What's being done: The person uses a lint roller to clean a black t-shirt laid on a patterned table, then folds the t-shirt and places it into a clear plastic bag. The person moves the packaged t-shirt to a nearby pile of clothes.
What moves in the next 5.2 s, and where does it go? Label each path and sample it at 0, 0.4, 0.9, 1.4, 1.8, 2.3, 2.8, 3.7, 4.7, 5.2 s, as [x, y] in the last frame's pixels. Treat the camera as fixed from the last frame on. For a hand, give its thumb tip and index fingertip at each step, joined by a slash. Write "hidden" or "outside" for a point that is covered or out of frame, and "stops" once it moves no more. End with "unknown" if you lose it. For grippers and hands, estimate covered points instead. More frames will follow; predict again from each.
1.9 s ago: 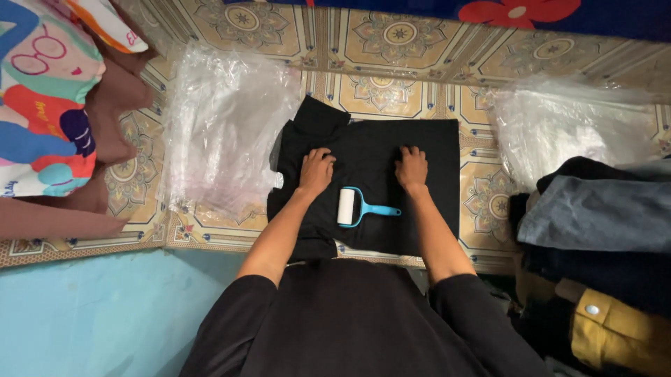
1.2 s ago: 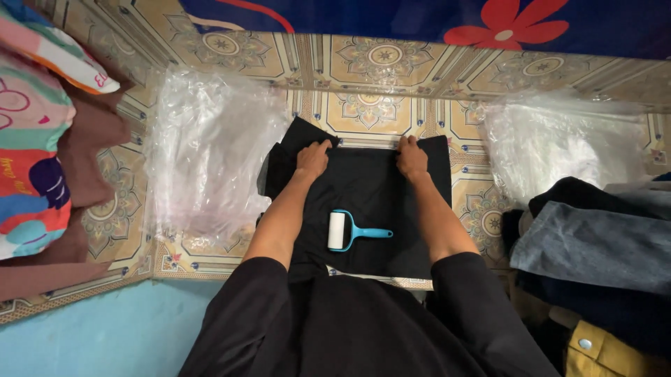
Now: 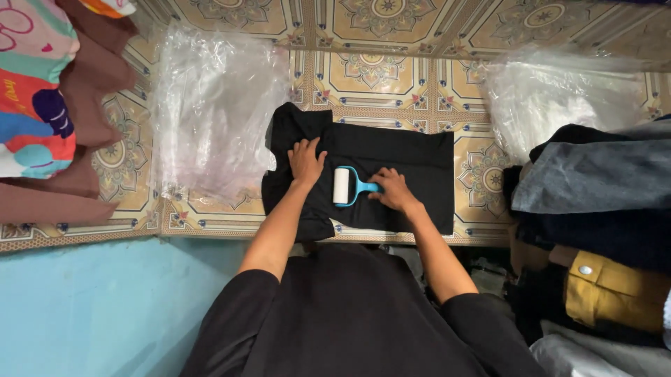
blue lint roller: [354, 186] [401, 149] [395, 148] [375, 169] [376, 168] [376, 168] [369, 162] [312, 142] [307, 158] [429, 149]
left hand: [325, 152]/[318, 139] [323, 157]/[319, 152] [309, 155]/[304, 141] [327, 145]/[323, 142] [318, 153]/[320, 147] [291, 153]/[282, 143] [303, 157]/[298, 138] [327, 183]/[324, 174] [284, 152]/[291, 140] [312, 164]/[315, 147]
right hand: [368, 196]/[370, 184] [407, 163]/[414, 149] [404, 162]/[410, 149] [389, 169]/[383, 154] [317, 144]/[323, 127] [322, 178]/[309, 168] [394, 171]/[387, 157] [333, 150]/[326, 141] [336, 160]/[318, 149] [457, 153]/[446, 139]

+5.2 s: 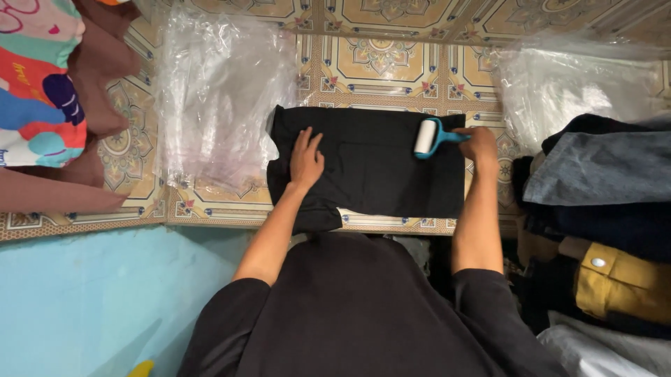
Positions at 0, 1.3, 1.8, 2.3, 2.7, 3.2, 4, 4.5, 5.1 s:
black t-shirt: [367, 163] [367, 163] [367, 163] [367, 146] [367, 139] [366, 144] [366, 142] [366, 127] [366, 128]
blue lint roller: [436, 137] [396, 143] [442, 129] [416, 111] [407, 137] [422, 163] [438, 167] [454, 121] [449, 135]
left hand: [317, 152]/[320, 134] [336, 157]/[339, 134] [336, 157]/[335, 136] [338, 134]/[335, 113] [345, 161]/[341, 139] [349, 189]/[346, 175] [333, 181]/[337, 179] [343, 133]/[337, 121] [346, 154]/[342, 133]
right hand: [464, 142]/[454, 127] [383, 131]/[371, 135] [423, 144]/[431, 139] [407, 136]/[417, 126] [412, 160]/[418, 148] [420, 191]/[434, 175] [452, 194]/[453, 184] [433, 133]/[443, 135] [434, 133]/[427, 137]

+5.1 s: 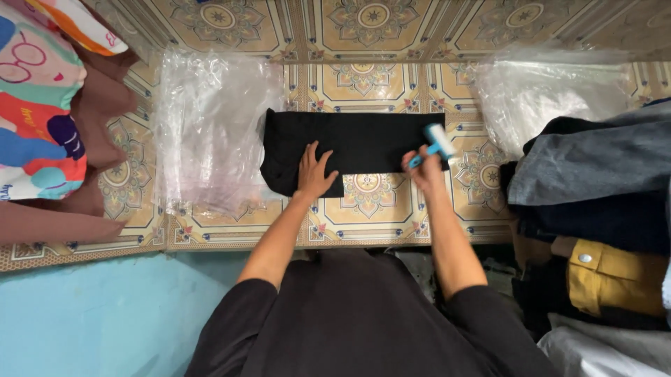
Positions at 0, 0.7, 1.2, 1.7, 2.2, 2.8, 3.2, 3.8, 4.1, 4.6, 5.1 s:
black t-shirt: [352, 146] [353, 143] [364, 145] [366, 144] [365, 146] [363, 146] stops
blue lint roller: [434, 147] [400, 144] [428, 157] [349, 143] [349, 158] [306, 156] [324, 152] [275, 140] [328, 139] [363, 188] [367, 193]
left hand: [336, 172]/[330, 152] [311, 150]/[311, 146] [308, 160]/[303, 140] [311, 163]/[306, 156] [283, 165]/[279, 149] [293, 179]/[291, 180] [301, 181]/[306, 169] [323, 189]/[327, 175] [321, 191]/[327, 174] [330, 170]/[333, 153] [332, 171]/[333, 154]
right hand: [420, 146]/[414, 150] [408, 165]/[411, 155] [447, 172]/[443, 156] [369, 154]/[358, 139] [370, 162]/[357, 153] [322, 163]/[309, 152] [343, 160]/[331, 147] [297, 149]/[282, 138] [354, 141]/[339, 131] [385, 194]/[375, 182] [438, 160]/[465, 148]

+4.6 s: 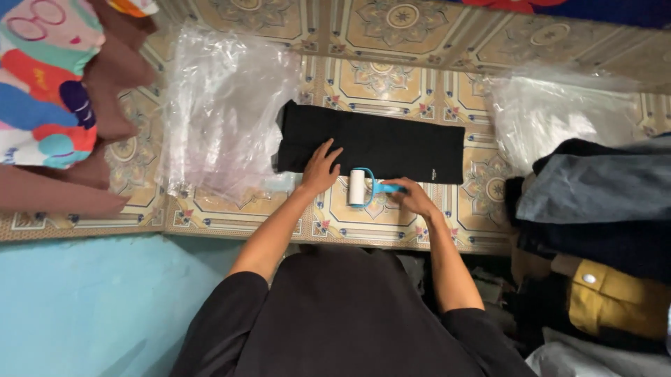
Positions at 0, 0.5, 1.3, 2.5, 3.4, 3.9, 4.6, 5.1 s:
black t-shirt: [371, 145] [366, 143] [340, 140] stops
blue lint roller: [369, 187] [372, 193] [372, 193] [401, 155] [370, 129] [412, 154] [411, 161] [395, 148]
left hand: [338, 166]/[342, 149] [338, 166]/[341, 149] [348, 161]/[353, 152] [356, 136]/[360, 127] [366, 165]/[354, 160] [350, 165]/[348, 159] [357, 183]/[354, 162] [349, 174]/[353, 158]
right hand: [391, 195]/[382, 183] [444, 167]/[471, 158] [380, 181]/[376, 177] [422, 169]/[419, 150] [383, 149]/[385, 131] [437, 163]/[430, 149] [436, 168]/[429, 154] [418, 160]/[416, 144]

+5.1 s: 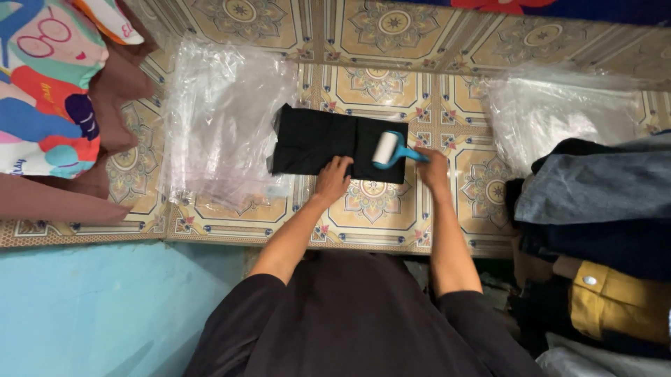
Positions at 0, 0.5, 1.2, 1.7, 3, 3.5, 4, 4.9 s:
black t-shirt: [341, 145] [341, 145] [342, 145] [346, 140] [373, 144] [364, 171] stops
blue lint roller: [395, 151] [369, 131] [445, 156] stops
left hand: [349, 178]/[352, 161] [351, 189]/[359, 170] [321, 176]/[303, 158] [306, 160]/[271, 171] [364, 180]/[365, 170] [353, 176]/[337, 143] [352, 142]/[337, 142] [333, 157]/[324, 141]
right hand: [417, 162]/[415, 146] [384, 148]/[385, 132] [434, 162]/[443, 155] [366, 171]/[368, 151] [384, 161]/[403, 163] [383, 158]/[390, 153] [395, 154]/[405, 151] [427, 170]/[449, 154]

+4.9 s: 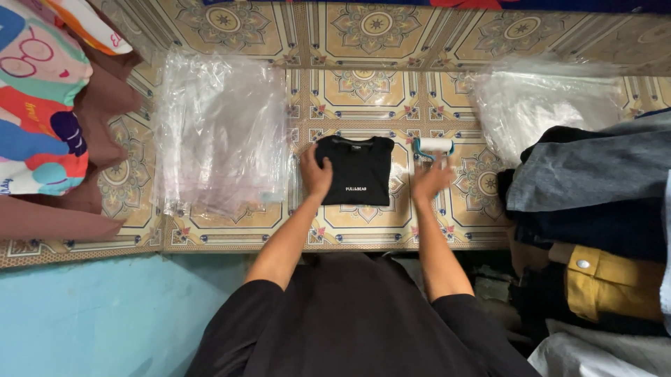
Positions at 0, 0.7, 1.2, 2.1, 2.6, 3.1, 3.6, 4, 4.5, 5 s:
black t-shirt: [354, 171] [354, 164] [354, 164] [354, 164] [354, 164] [354, 164] [356, 159] [353, 149] stops
blue lint roller: [435, 155] [386, 165] [377, 183] [349, 134] [340, 155] [351, 174] [371, 132] [386, 180] [380, 173] [337, 164]
left hand: [325, 160]/[316, 144] [357, 205]/[363, 197] [347, 196]/[349, 193] [332, 189]/[326, 175] [301, 176]/[303, 174] [313, 182]/[317, 177] [345, 199]/[355, 185] [336, 188]/[338, 180] [318, 181]/[320, 172] [294, 175]/[299, 166]
right hand: [419, 167]/[440, 149] [383, 180]/[388, 167] [378, 192]/[378, 184] [353, 154]/[353, 136] [342, 173]/[344, 162] [362, 197]/[355, 179] [370, 154]/[373, 136] [383, 197]/[385, 181] [405, 182]/[384, 171] [361, 174]/[344, 162]

